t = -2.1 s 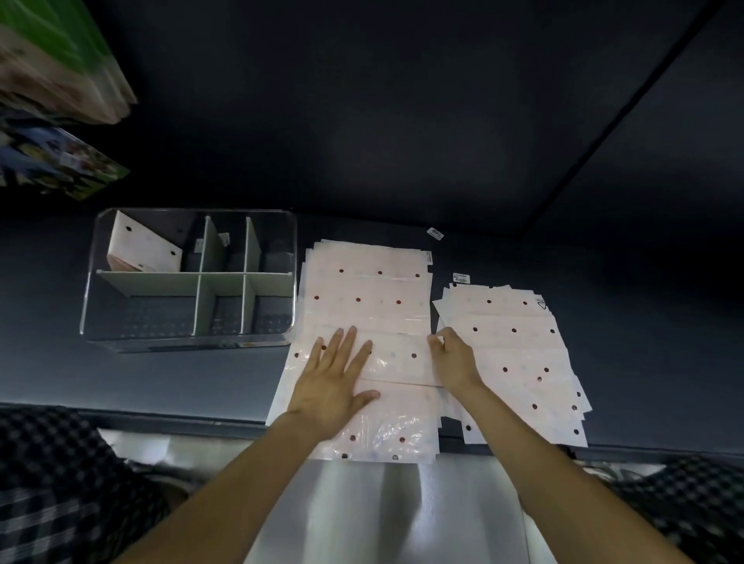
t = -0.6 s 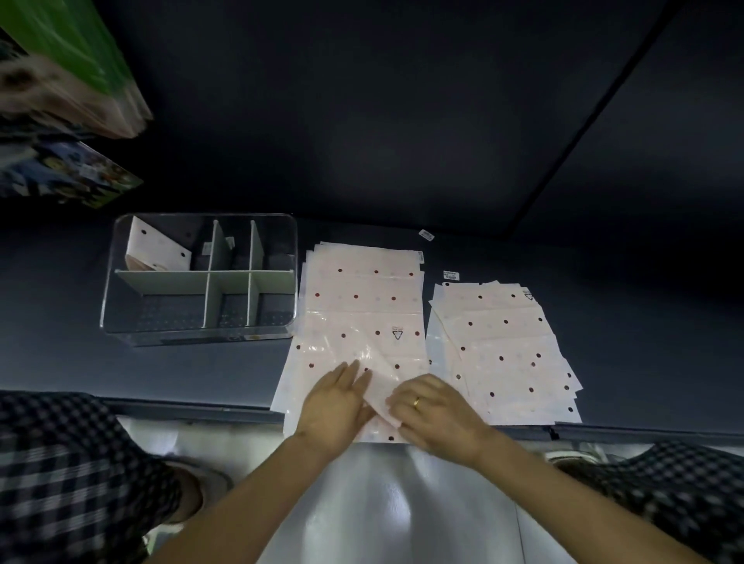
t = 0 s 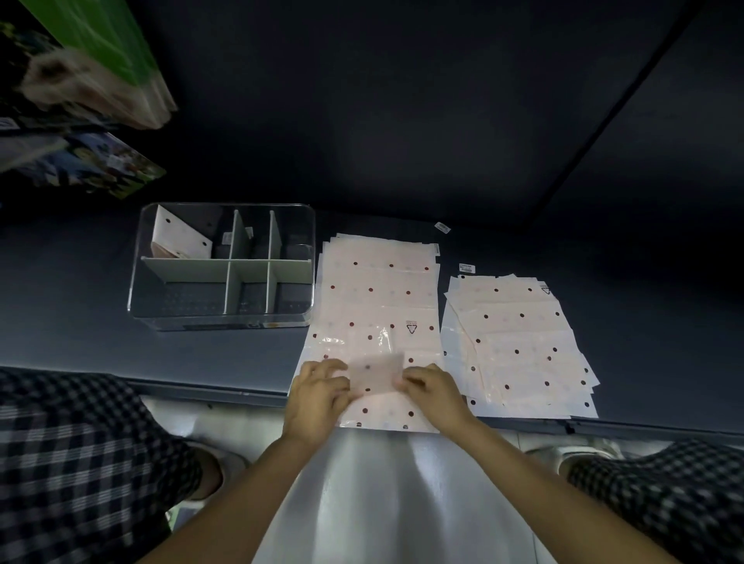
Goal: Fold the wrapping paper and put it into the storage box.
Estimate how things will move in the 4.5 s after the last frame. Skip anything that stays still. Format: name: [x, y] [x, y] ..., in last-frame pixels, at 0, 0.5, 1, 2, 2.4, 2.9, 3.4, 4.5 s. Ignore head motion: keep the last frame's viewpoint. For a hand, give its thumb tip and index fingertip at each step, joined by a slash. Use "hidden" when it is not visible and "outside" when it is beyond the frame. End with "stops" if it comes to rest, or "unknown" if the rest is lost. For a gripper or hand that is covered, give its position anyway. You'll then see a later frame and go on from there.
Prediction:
pink polka-dot wrapping paper: [374, 373] [375, 364] [370, 358] [374, 366] [350, 305] [202, 211] [175, 222] [177, 237]
left hand: [356, 389]/[349, 394] [375, 420]/[368, 382] [386, 443]/[386, 377] [373, 394]/[370, 363] [319, 316]/[319, 314] [165, 250]/[130, 229] [153, 245]/[148, 244] [347, 425]/[356, 376]
right hand: [397, 381]/[398, 393] [391, 368]/[395, 373] [363, 352]/[351, 345] [380, 384]/[373, 365] [380, 285]/[375, 286] [214, 195]/[224, 199] [167, 223]/[182, 222] [409, 437]/[403, 390]

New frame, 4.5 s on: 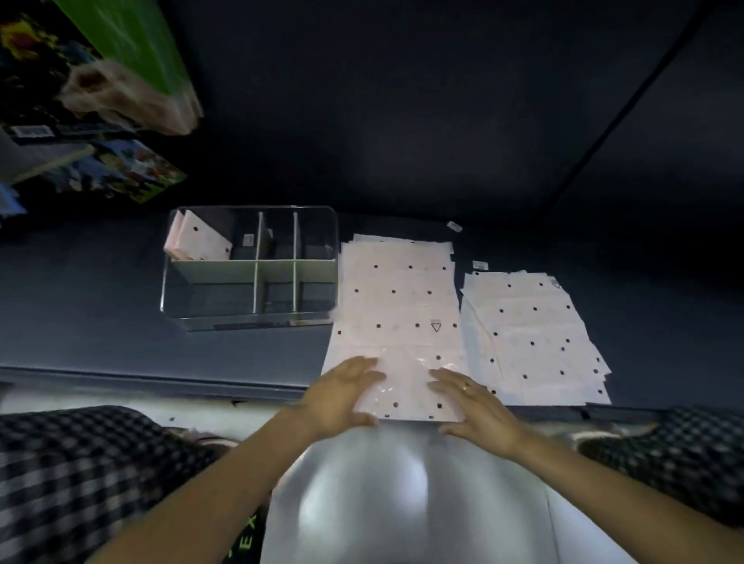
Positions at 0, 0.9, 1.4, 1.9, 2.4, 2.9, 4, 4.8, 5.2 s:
pink polka-dot wrapping paper: [398, 333] [400, 333] [403, 349] [398, 315] [396, 331] [402, 343] [407, 336] stops
left hand: [378, 417]/[382, 370] [364, 401]/[369, 397] [384, 354]/[382, 359] [390, 351]/[394, 320] [396, 386]/[388, 350] [369, 388]/[360, 356] [371, 339]/[357, 303] [387, 372]/[388, 330] [407, 378]/[407, 342]
right hand: [435, 427]/[427, 383] [444, 405]/[437, 383] [455, 384]/[444, 372] [426, 290]/[433, 295] [402, 333]/[397, 305] [460, 372]/[462, 355] [446, 321]/[439, 316] [438, 351]/[439, 314] [474, 363]/[458, 348]

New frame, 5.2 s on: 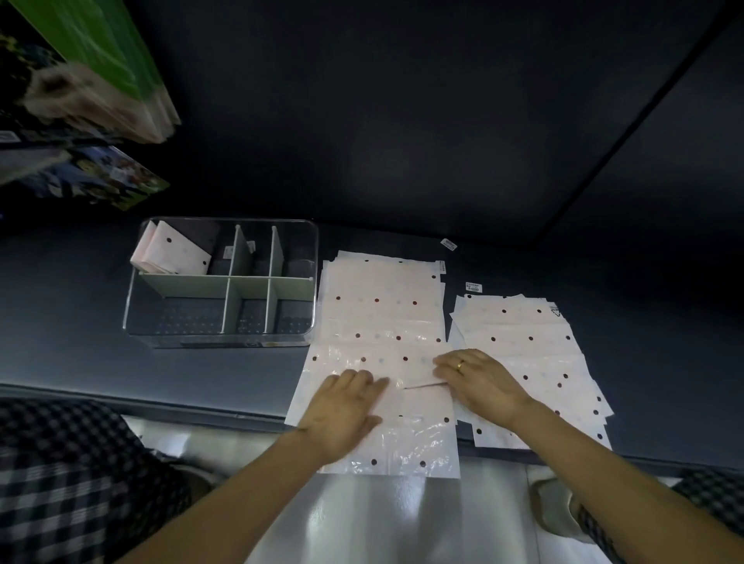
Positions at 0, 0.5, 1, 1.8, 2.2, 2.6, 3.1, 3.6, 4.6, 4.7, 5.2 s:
pink polka-dot wrapping paper: [389, 366] [381, 391] [381, 384] [381, 388] [383, 397] [382, 397] [379, 386] [271, 265] [178, 247] [180, 250] [186, 252]
left hand: [382, 411]/[386, 370] [384, 419]/[382, 413] [364, 402]/[350, 379] [403, 468]/[398, 402] [384, 426]/[376, 393] [375, 422]/[374, 398] [366, 404]/[369, 377] [242, 253]/[247, 247] [180, 280]/[122, 258] [173, 278]/[109, 260] [339, 391]/[341, 361]
right hand: [459, 396]/[441, 379] [384, 431]/[385, 416] [396, 380]/[403, 390] [372, 348]/[361, 350] [397, 416]/[394, 402] [395, 413]/[394, 395] [410, 409]/[399, 394] [292, 253]/[294, 257] [166, 246]/[185, 256] [177, 245]/[190, 257] [378, 365]/[378, 342]

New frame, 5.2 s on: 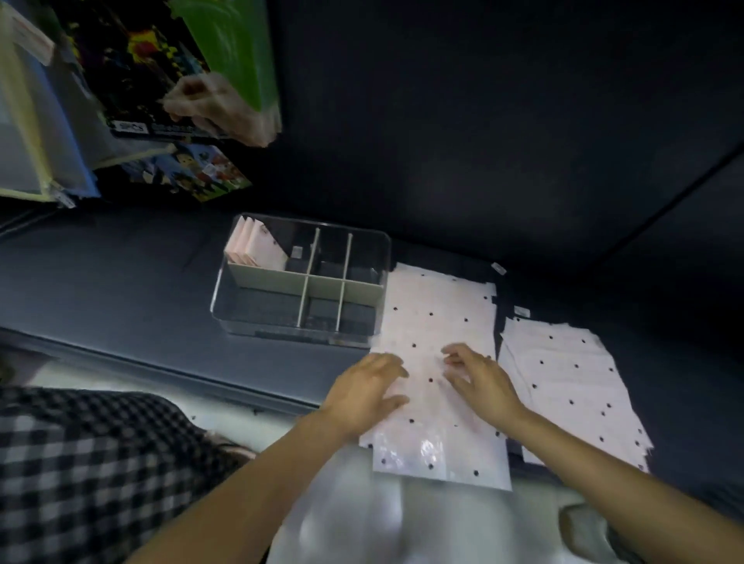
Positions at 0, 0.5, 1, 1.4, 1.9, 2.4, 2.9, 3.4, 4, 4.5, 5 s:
pink polka-dot wrapping paper: [437, 372] [444, 381] [468, 378] [446, 382] [444, 390] [434, 383] [440, 404] [445, 390] [438, 389] [454, 396] [447, 419]
left hand: [409, 394]/[409, 366] [406, 454]/[417, 432] [413, 340]/[414, 309] [438, 443]/[444, 409] [401, 444]/[380, 423] [407, 420]/[405, 395] [410, 410]/[410, 382] [438, 418]/[439, 381] [424, 399]/[414, 358] [423, 411]/[454, 385] [447, 455]/[446, 417]
right hand: [442, 374]/[442, 352] [488, 475]/[470, 435] [509, 356]/[504, 367] [492, 381]/[494, 352] [509, 455]/[507, 443] [477, 425]/[455, 387] [492, 400]/[469, 385] [467, 401]/[458, 375] [453, 405]/[464, 367] [507, 405]/[480, 374] [478, 470]/[469, 453]

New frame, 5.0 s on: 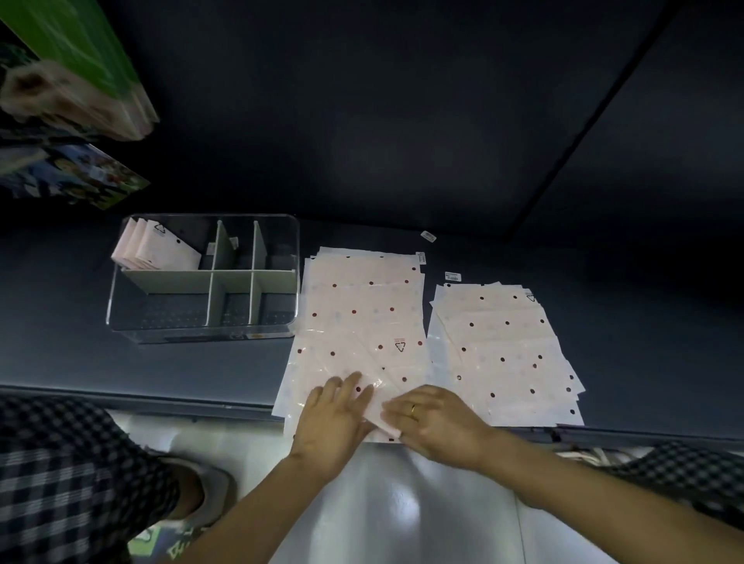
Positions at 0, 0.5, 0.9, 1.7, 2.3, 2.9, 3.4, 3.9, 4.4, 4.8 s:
pink polka-dot wrapping paper: [372, 395] [357, 377] [354, 376] [350, 382] [353, 378] [230, 238] [188, 243] [169, 241] [181, 246] [181, 246]
pink polka-dot wrapping paper: [366, 326] [366, 326] [366, 326] [366, 326] [366, 326] [366, 326] [366, 326] [366, 326] [366, 326] [366, 349]
left hand: [373, 432]/[372, 393] [343, 404]/[336, 415] [355, 412]/[351, 375] [355, 449]/[364, 390] [350, 414]/[345, 371] [147, 278]/[113, 271] [170, 300]/[100, 300] [177, 301]/[105, 296] [280, 323]/[277, 310] [333, 435]/[340, 382]
right hand: [401, 441]/[390, 426] [372, 392]/[391, 391] [364, 366]/[389, 376] [339, 377]/[340, 336] [365, 387]/[354, 364] [240, 232]/[250, 237] [177, 244]/[186, 242] [139, 242]/[169, 261] [340, 348]/[336, 335] [391, 435]/[386, 382]

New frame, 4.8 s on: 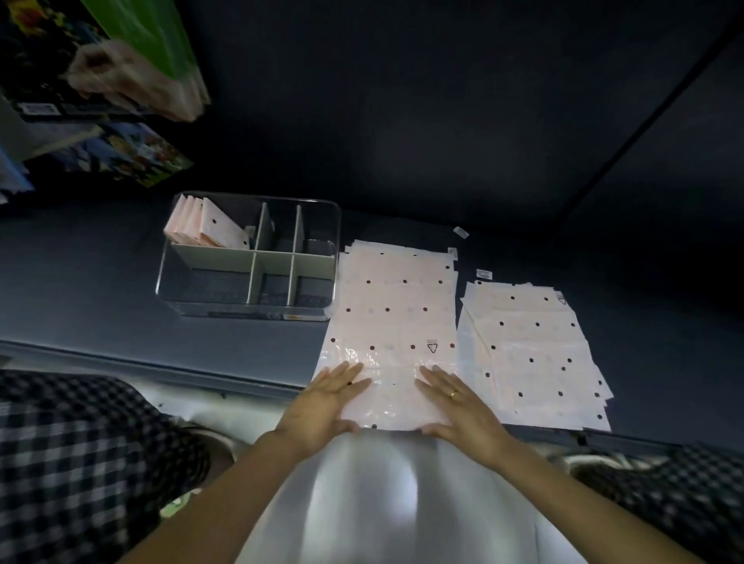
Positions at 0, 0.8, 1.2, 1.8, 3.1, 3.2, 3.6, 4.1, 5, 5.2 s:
pink polka-dot wrapping paper: [395, 340] [393, 346] [404, 360] [400, 349] [406, 362] [405, 355] [404, 355] [385, 363] [393, 372] [384, 373]
left hand: [362, 421]/[371, 370] [355, 432]/[372, 395] [372, 347]/[372, 329] [405, 430]/[401, 388] [365, 363]/[368, 345] [369, 345]/[368, 325] [399, 377]/[389, 334] [390, 392]/[383, 345] [399, 402]/[395, 378] [391, 385]/[381, 393]
right hand: [418, 426]/[415, 374] [433, 408]/[428, 405] [435, 349]/[435, 360] [421, 365]/[417, 347] [454, 360]/[437, 360] [448, 347]/[440, 345] [432, 336]/[428, 328] [387, 368]/[392, 330] [426, 405]/[420, 398] [399, 375]/[395, 365]

